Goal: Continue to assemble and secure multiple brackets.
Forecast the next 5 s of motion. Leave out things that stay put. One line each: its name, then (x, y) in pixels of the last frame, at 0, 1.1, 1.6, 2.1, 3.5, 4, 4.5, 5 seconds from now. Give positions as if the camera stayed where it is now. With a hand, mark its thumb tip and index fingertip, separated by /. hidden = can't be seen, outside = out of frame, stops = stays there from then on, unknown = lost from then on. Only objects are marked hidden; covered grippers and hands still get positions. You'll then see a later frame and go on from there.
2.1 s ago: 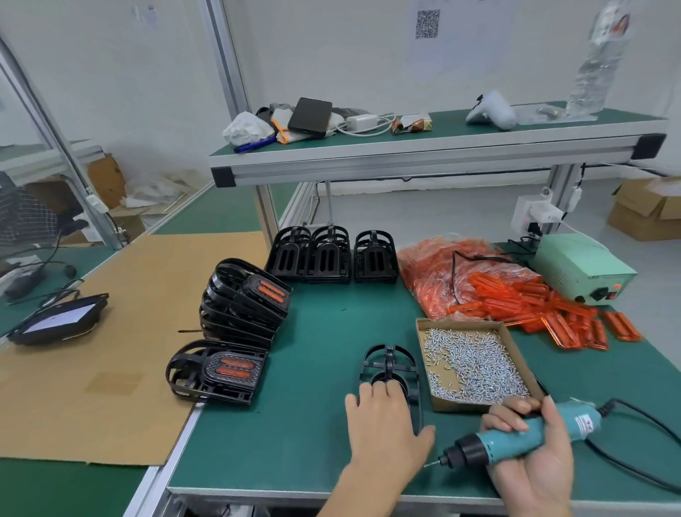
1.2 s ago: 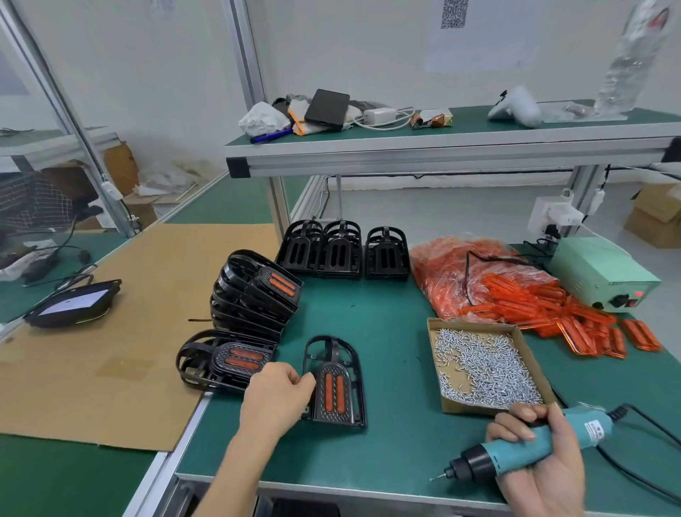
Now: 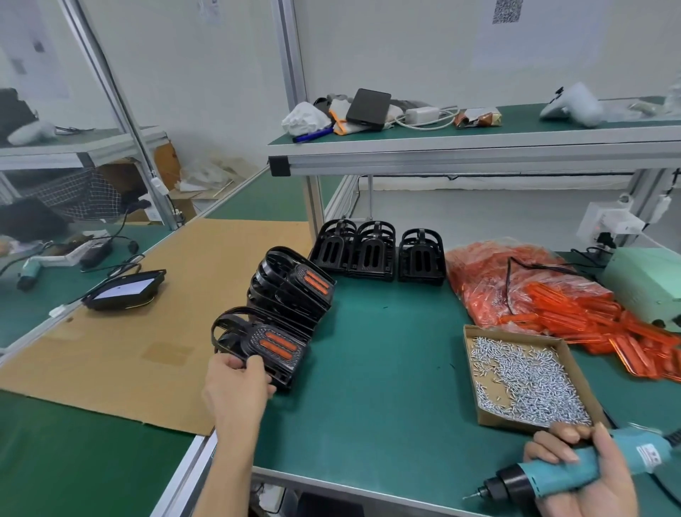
teal electric screwdriver: (580, 467) (575, 469) (572, 470) hidden (568, 467) stops
black pedal bracket: (373, 248) (373, 248) (373, 248) hidden (416, 378) (411, 386) (414, 385) (420, 374)
left hand: (251, 365)/(246, 365) (255, 364)/(254, 373) (371, 313)/(364, 295) unknown
right hand: (554, 406)/(509, 384) (587, 417)/(580, 434) (567, 419)/(524, 387) unknown

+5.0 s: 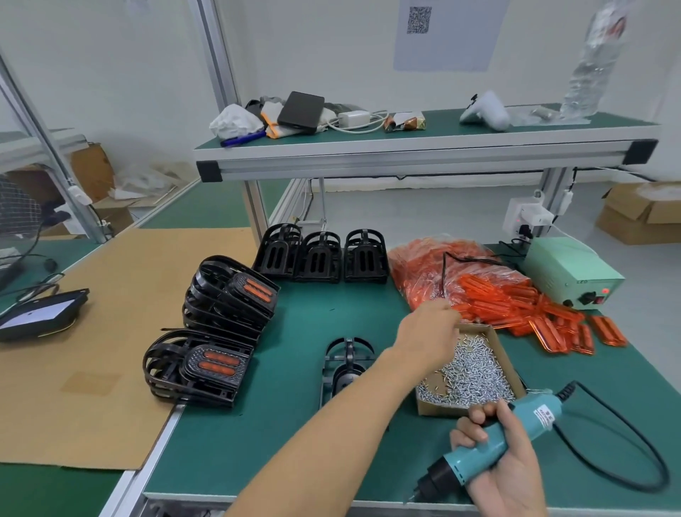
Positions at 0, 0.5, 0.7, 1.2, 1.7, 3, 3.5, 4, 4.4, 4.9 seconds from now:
orange reflector: hidden hidden hidden hidden (459, 293) (361, 327) (354, 394) (348, 400) stops
left hand: (452, 325)/(456, 323) (474, 341)/(481, 324) (482, 336)/(495, 318) (470, 316)/(482, 302) (453, 308)/(458, 306) (350, 321)/(353, 304) (345, 372)/(351, 367) (348, 388)/(355, 374) (355, 412)/(358, 386) (357, 419)/(361, 377)

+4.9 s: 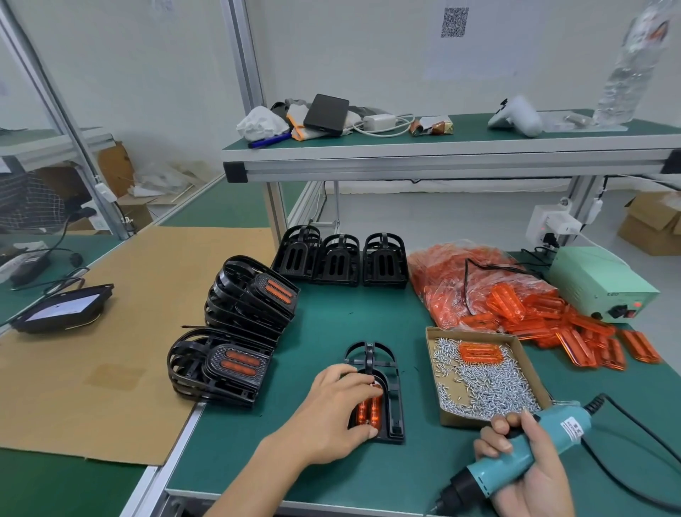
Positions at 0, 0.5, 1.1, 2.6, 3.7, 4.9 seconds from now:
orange reflector: (368, 407) (364, 394) (364, 400) (372, 407) (398, 413) (398, 413)
left hand: (377, 426)/(381, 383) (390, 398)/(351, 388) (366, 408)/(363, 384) (380, 424)/(383, 400) (469, 390)/(469, 389) (462, 393)/(461, 384)

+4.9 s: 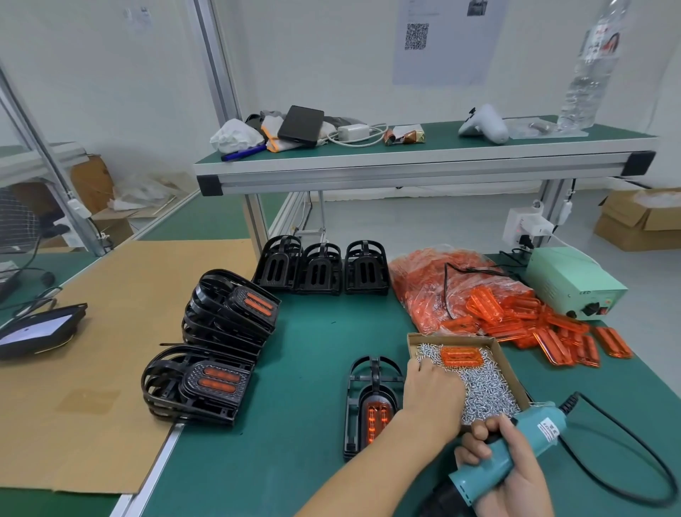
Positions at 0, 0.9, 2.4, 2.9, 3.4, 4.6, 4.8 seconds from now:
teal electric screwdriver: (498, 458) (499, 460) (485, 400) (488, 399) (478, 364) (389, 331) (375, 330)
small silver screw: hidden hidden (377, 427) (377, 424) (383, 413) hidden hidden
left hand: (445, 399)/(443, 389) (451, 382)/(457, 385) (375, 410)/(378, 448) (368, 407)/(368, 446) (378, 417)/(376, 428) (381, 399)/(376, 402) (380, 401)/(375, 403)
right hand: (497, 413)/(489, 426) (498, 414)/(490, 427) (488, 352)/(482, 370) (490, 351)/(484, 367) (466, 324)/(467, 338) (363, 310)/(367, 323) (346, 315)/(352, 333)

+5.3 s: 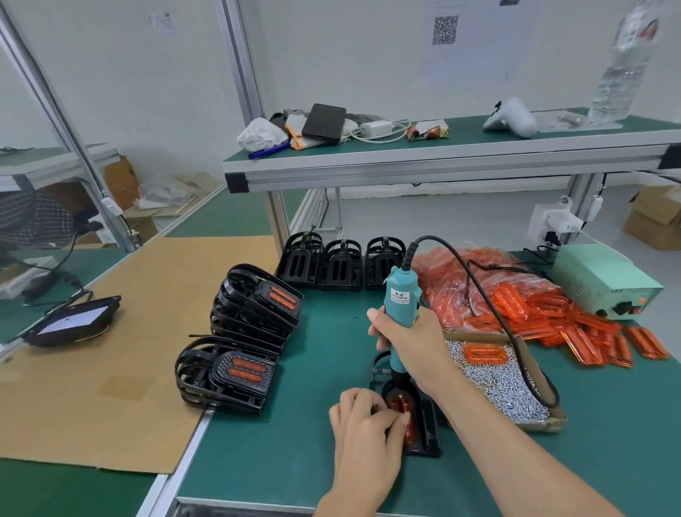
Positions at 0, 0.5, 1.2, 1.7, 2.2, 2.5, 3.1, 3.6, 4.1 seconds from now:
teal electric screwdriver: (401, 325) (403, 325) (417, 319) (552, 442) (548, 458) (545, 457) (547, 458) (529, 415) (528, 414)
small silver screw: hidden hidden hidden hidden hidden hidden (471, 371) (420, 430) (425, 430)
left hand: (410, 419)/(405, 421) (414, 444)/(406, 432) (416, 443)/(407, 431) (451, 394)/(447, 398) (457, 388)/(455, 387) (464, 392)/(456, 393) (479, 368)/(459, 388) (416, 428)/(410, 441) (419, 426)/(411, 435)
right hand: (372, 311)/(377, 327) (374, 311)/(379, 330) (388, 301)/(387, 308) (568, 397)/(561, 409) (566, 414)/(555, 425) (563, 413)/(553, 424) (562, 413)/(553, 425) (542, 374)/(532, 384) (538, 372)/(530, 383)

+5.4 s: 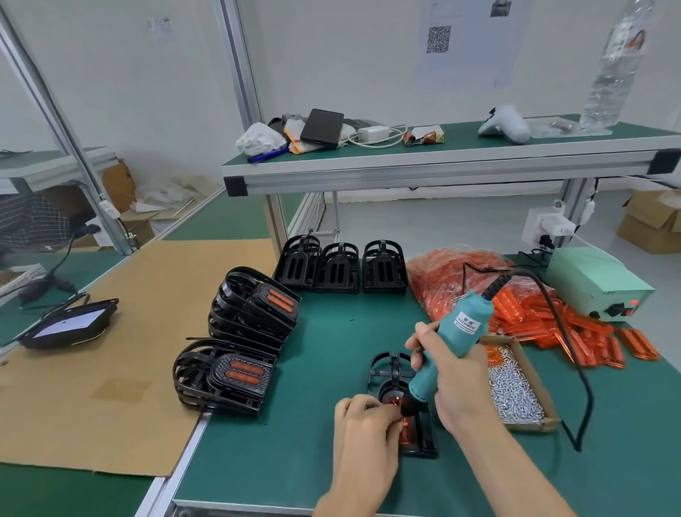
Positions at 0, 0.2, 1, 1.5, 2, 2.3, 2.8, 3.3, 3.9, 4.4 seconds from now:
teal electric screwdriver: (447, 352) (445, 354) (423, 358) (394, 358) (399, 367) (405, 363) (539, 432) (546, 461) (543, 459) (540, 461)
black pedal bracket: (402, 403) (402, 403) (402, 403) (402, 403) (402, 403) (402, 403) (402, 403) (405, 398) (331, 390) (330, 405)
orange reflector: (405, 426) (405, 426) (405, 426) (405, 426) (405, 426) (405, 426) (405, 426) (369, 414) (335, 402) (330, 415)
left hand: (402, 428)/(407, 423) (401, 434)/(399, 427) (407, 439)/(400, 434) (404, 449)/(397, 438) (406, 449)/(400, 441) (405, 444)/(399, 440) (397, 441)/(400, 438) (462, 443)/(411, 400) (319, 386)/(318, 387) (307, 413)/(294, 422)
right hand: (416, 324)/(425, 337) (416, 329)/(424, 342) (391, 336)/(396, 352) (360, 349)/(366, 368) (361, 362)/(374, 379) (371, 356)/(366, 363) (549, 388)/(541, 400) (568, 419)/(554, 431) (550, 409)/(544, 423) (546, 406)/(539, 424)

